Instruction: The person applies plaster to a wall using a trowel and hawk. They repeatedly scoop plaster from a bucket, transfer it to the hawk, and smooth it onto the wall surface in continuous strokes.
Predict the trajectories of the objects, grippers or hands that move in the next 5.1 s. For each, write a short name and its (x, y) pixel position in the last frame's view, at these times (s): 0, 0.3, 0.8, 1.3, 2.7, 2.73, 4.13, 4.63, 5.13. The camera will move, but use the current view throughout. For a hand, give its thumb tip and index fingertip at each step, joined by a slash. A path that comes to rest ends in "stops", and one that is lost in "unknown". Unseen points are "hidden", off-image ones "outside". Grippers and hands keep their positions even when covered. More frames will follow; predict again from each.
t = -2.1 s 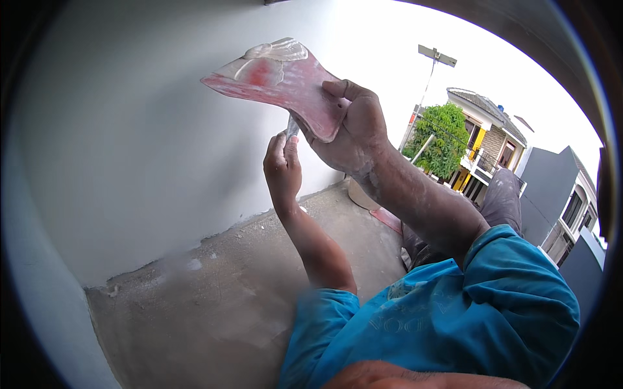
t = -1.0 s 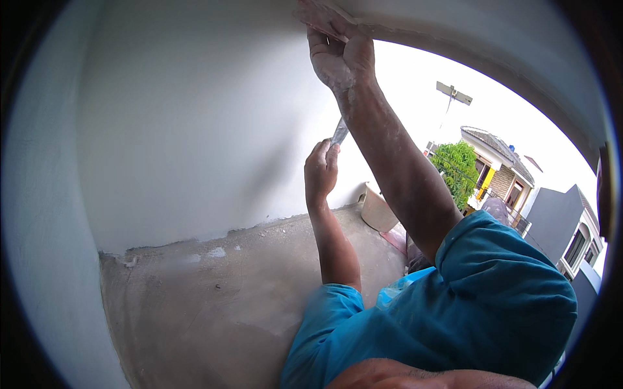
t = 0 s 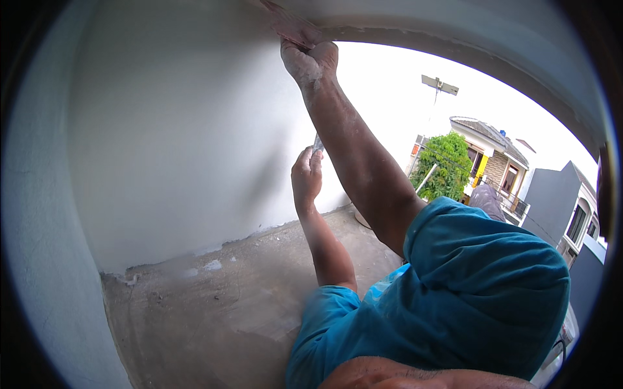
wide red plastic plaster spreader: (294, 25) (290, 38) (263, 7) (281, 65) (306, 38) (305, 38) hidden (268, 28) (293, 20)
narrow metal putty knife: (317, 144) (325, 145) hidden hidden (298, 144) (298, 144) (301, 131) stops
left hand: (320, 149)/(317, 146) (325, 151)/(326, 146) (321, 153)/(323, 149) (306, 144)/(304, 140) (303, 147)/(309, 145) (304, 147)/(309, 145) (307, 147)/(308, 143) (306, 146)/(312, 147) (304, 146)/(311, 147)
right hand: (306, 27)/(302, 17) (314, 44)/(303, 40) (275, 8)/outside (297, 60)/(297, 51) (302, 33)/(309, 25) (300, 32)/(306, 25) (188, 46)/(209, 23) (294, 17)/(270, 15) (294, 11)/outside

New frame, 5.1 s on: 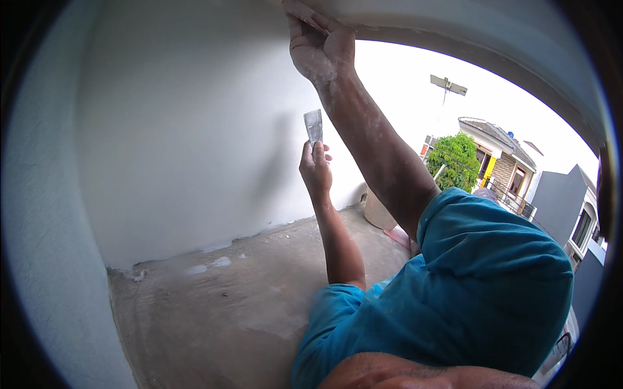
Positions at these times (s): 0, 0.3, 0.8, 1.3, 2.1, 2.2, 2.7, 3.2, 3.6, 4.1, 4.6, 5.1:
wide red plastic plaster spreader: (306, 17) (246, 23) (223, 31) (250, 8) (281, 22) (286, 20) (307, 35) (281, 22) (310, 23) (274, 29) (287, 19) (281, 29)
left hand: (316, 144)/(322, 145) (321, 145)/(324, 141) (322, 146)/(321, 142) (328, 144)/(324, 139) (320, 142)/(325, 143) (320, 143)/(325, 144) (320, 144)/(324, 142) (320, 143)/(325, 144) (319, 141)/(325, 144) (324, 141)/(325, 137) (318, 143)/(322, 142) (328, 142)/(327, 138)
right hand: (307, 8)/outside (256, 29)/(243, 19) (232, 31)/(227, 23) (235, 1)/outside (298, 19)/(285, 12) (302, 18)/(288, 13) (326, 33)/(312, 28) (299, 18)/(288, 8) (320, 21)/(315, 13) (295, 28)/(285, 20) (297, 19)/(292, 10) (302, 26)/(291, 17)

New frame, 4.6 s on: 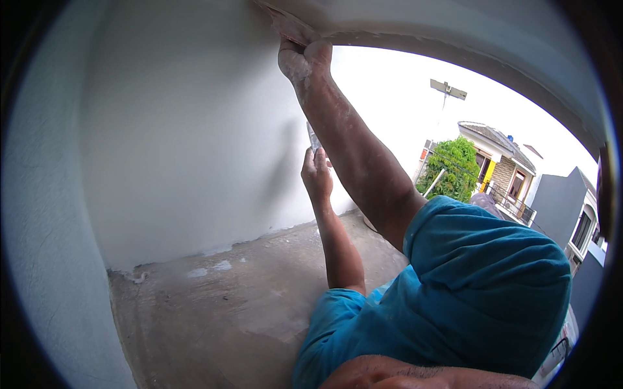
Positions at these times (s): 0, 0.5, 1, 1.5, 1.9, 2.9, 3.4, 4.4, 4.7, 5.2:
wide red plastic plaster spreader: (290, 25) (284, 35) (251, 14) (314, 53) (303, 100) (253, 99) (181, 12) outside (174, 22) outside
narrow metal putty knife: (313, 139) (312, 140) (310, 141) (308, 141) (273, 131) (410, 155) (427, 146) (429, 152) (411, 159) (407, 168)
left hand: (319, 149)/(323, 148) (329, 148)/(328, 144) (325, 152)/(327, 147) (311, 155)/(307, 145) (311, 151)/(300, 119) (256, 113)/(235, 103) (189, 12)/(178, 9) outside (168, 1)/outside outside
right hand: (300, 26)/(295, 17) (304, 33)/(294, 24) (266, 3)/outside (339, 55)/(324, 48) (335, 112)/(322, 114) (430, 187)/(429, 174) (444, 184)/(443, 172) (443, 186)/(442, 178) (432, 192)/(432, 181) (428, 199)/(428, 187)

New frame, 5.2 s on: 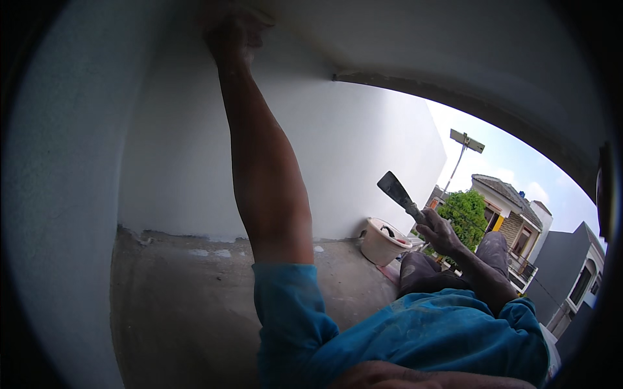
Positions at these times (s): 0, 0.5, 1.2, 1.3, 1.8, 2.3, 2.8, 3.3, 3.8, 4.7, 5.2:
wide red plastic plaster spreader: (236, 18) (242, 22) (219, 32) (221, 16) (252, 5) (238, 42) (231, 19) (232, 15) (242, 9) outside outside
narrow metal putty knife: (403, 198) (402, 197) (399, 205) (399, 205) (414, 203) (404, 204) (405, 207) (402, 207) (403, 206) (400, 210) (395, 214)
left hand: (240, 0)/outside (244, 2)/outside (231, 30)/(219, 21) (234, 22)/(224, 13) outside (229, 27)/(220, 20) outside outside outside (212, 1)/outside outside
right hand: (419, 229)/(420, 218) (417, 227)/(419, 216) (417, 232)/(420, 220) (417, 233)/(419, 221) (430, 236)/(434, 221) (422, 234)/(426, 219) (425, 238)/(424, 223) (420, 236)/(425, 220) (421, 237)/(425, 220) (420, 238)/(423, 225) (415, 241)/(419, 225)

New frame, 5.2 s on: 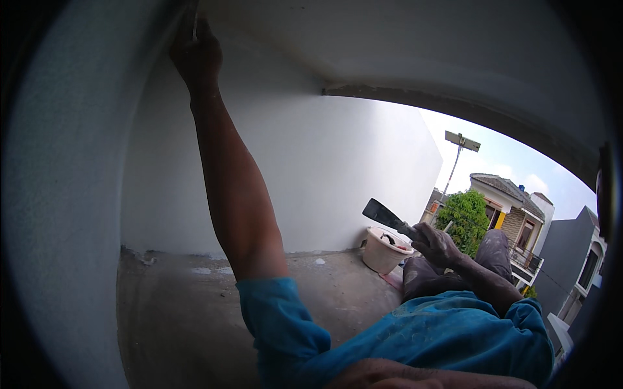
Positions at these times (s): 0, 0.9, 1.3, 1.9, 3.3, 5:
wide red plastic plaster spreader: (195, 19) (188, 38) (186, 24) (255, 47) (281, 14) (213, 13)
left hand: (202, 15)/(193, 5) (197, 41)/(192, 36) (196, 25)/(190, 16) (251, 56)/(249, 45) (293, 27)/(274, 5) (228, 21)/(215, 9)

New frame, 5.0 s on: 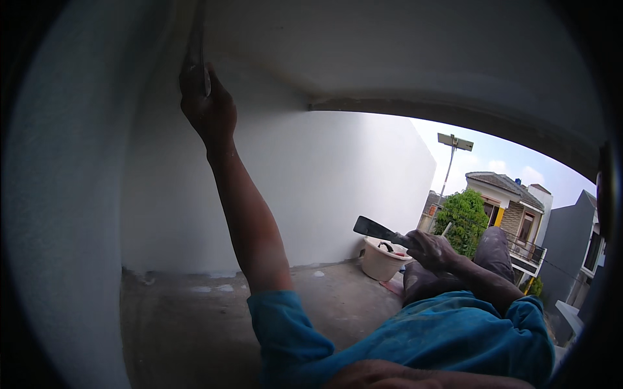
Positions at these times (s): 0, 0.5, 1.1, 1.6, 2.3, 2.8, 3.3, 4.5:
wide red plastic plaster spreader: (198, 53) (180, 29) (181, 22) (228, 16) (234, 36) outside (237, 20) outside
narrow metal putty knife: (383, 233) (376, 232) (377, 228) (379, 228) (383, 227) (400, 220) (401, 221) (392, 221)
left hand: (213, 62)/(199, 48) (189, 32)/(181, 20) (191, 20)/(188, 3) (233, 18)/(227, 0) (255, 26)/outside outside (241, 44)/(242, 24) (214, 24)/(211, 2)
right hand: (410, 250)/(404, 239) (405, 251)/(399, 238) (402, 249)/(403, 232) (407, 245)/(403, 235) (406, 245)/(407, 229) (430, 243)/(430, 229) (425, 244)/(429, 229) (422, 241)/(421, 230)

